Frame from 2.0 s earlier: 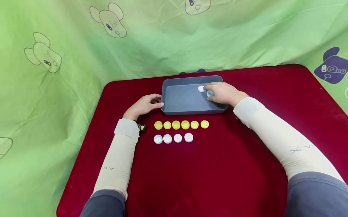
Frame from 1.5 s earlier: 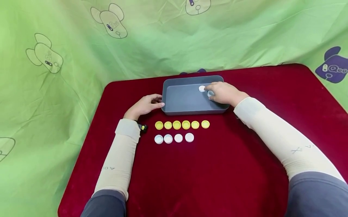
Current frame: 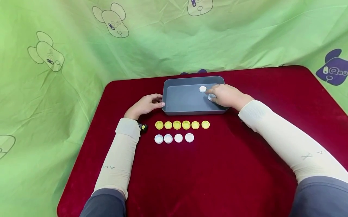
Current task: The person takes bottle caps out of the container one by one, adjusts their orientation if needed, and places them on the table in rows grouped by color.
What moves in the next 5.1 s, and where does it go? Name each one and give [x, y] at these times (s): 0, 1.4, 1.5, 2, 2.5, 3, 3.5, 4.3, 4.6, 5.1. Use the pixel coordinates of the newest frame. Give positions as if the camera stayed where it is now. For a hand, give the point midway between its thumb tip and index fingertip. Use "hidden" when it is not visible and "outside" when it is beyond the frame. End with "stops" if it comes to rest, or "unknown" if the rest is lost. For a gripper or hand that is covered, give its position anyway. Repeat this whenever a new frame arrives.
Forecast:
white bottle cap: [212, 96] [213, 100] [214, 100] [211, 104] [209, 107] [206, 112] [204, 117] [203, 121] [202, 122] [200, 126]
right hand: [213, 96] [216, 100] [216, 101] [214, 104] [211, 108] [208, 113] [206, 117] [204, 122] [203, 123] [201, 127]

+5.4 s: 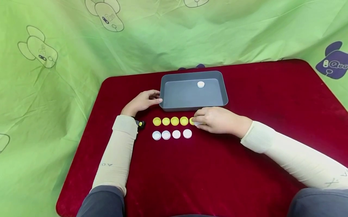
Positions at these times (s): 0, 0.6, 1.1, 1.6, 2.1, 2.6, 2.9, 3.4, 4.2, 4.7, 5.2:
white bottle cap: [197, 124] [197, 127] [196, 131] [196, 132] stops
right hand: [199, 124] [198, 127] [198, 132] [198, 134] [198, 135] [198, 136] [199, 135] [200, 119] [200, 94] [202, 88] [203, 85]

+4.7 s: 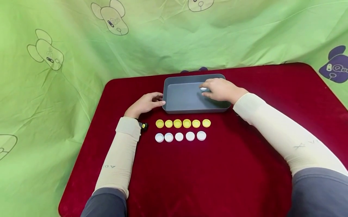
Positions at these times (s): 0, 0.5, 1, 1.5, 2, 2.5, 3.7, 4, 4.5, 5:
white bottle cap: [203, 88] [203, 87] [204, 87] [203, 87] [204, 87] [205, 88] [210, 91] [211, 92] [210, 95] [209, 99]
right hand: [206, 91] [206, 88] [205, 87] [204, 87] [206, 88] [207, 87] [212, 91] [212, 92] [211, 95] [211, 99]

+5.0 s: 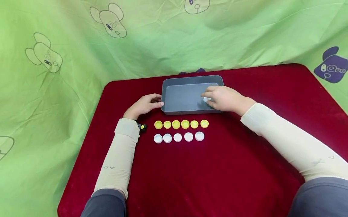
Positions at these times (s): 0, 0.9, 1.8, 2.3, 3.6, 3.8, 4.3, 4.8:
white bottle cap: [207, 99] [208, 107] [210, 118] [211, 125] [211, 134] [211, 136] stops
right hand: [209, 100] [210, 108] [211, 120] [212, 126] [213, 136] [213, 138] stops

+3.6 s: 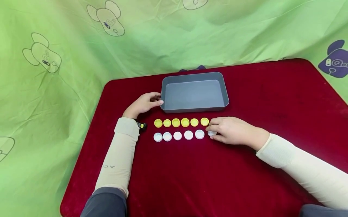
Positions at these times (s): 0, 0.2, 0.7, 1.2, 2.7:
left hand: [165, 99] [165, 99] [165, 98] [165, 98] [138, 102]
right hand: [213, 135] [213, 137] [213, 137] [214, 138] [248, 107]

